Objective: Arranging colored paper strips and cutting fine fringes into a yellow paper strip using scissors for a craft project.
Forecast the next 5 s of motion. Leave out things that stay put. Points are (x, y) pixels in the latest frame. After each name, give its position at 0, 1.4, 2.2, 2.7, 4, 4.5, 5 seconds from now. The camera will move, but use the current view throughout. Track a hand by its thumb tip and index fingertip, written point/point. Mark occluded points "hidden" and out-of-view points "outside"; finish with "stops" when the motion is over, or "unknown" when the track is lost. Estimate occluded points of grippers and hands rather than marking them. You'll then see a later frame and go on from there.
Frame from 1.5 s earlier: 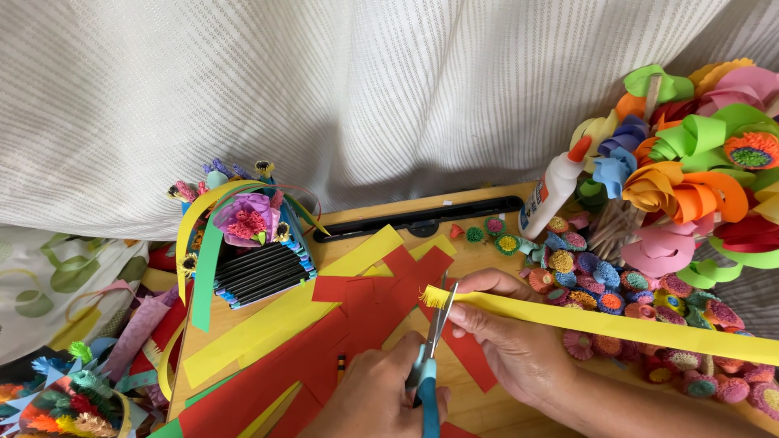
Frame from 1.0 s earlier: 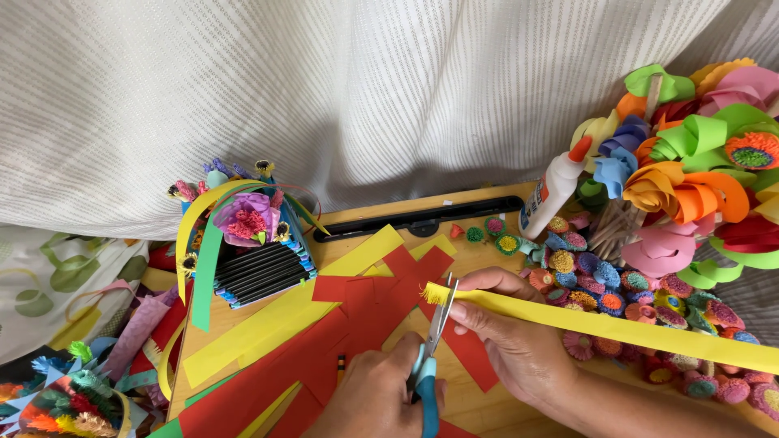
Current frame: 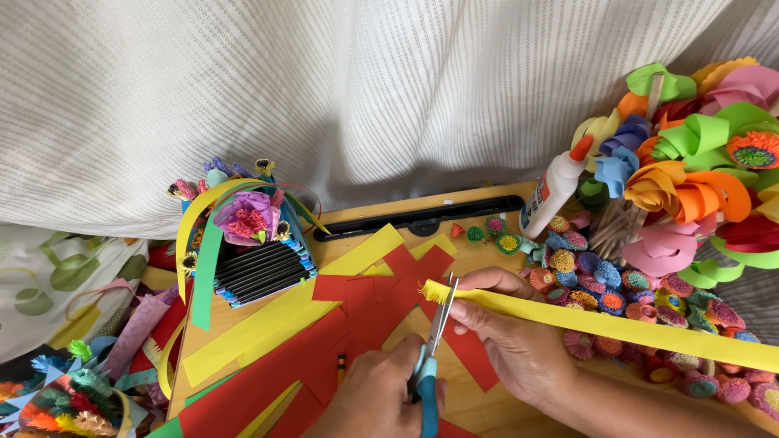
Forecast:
blue-handled scissors: (428, 359) (427, 359) (428, 361) (428, 360) (351, 298) (370, 310) (375, 309)
yellow paper strip with fringed end: (604, 324) (604, 323) (605, 324) (603, 323) (587, 352) (590, 371) (600, 300)
left hand: (443, 388)/(425, 375) (440, 392)/(417, 377) (449, 400)/(419, 381) (445, 393)/(421, 374) (409, 331)/(391, 296) (420, 350)/(402, 310) (421, 340)/(407, 309)
right hand: (456, 309)/(460, 291) (455, 310)/(460, 290) (455, 312)/(462, 293) (456, 311)/(459, 294) (438, 334)/(438, 325) (429, 348)/(426, 343) (469, 280)/(463, 269)

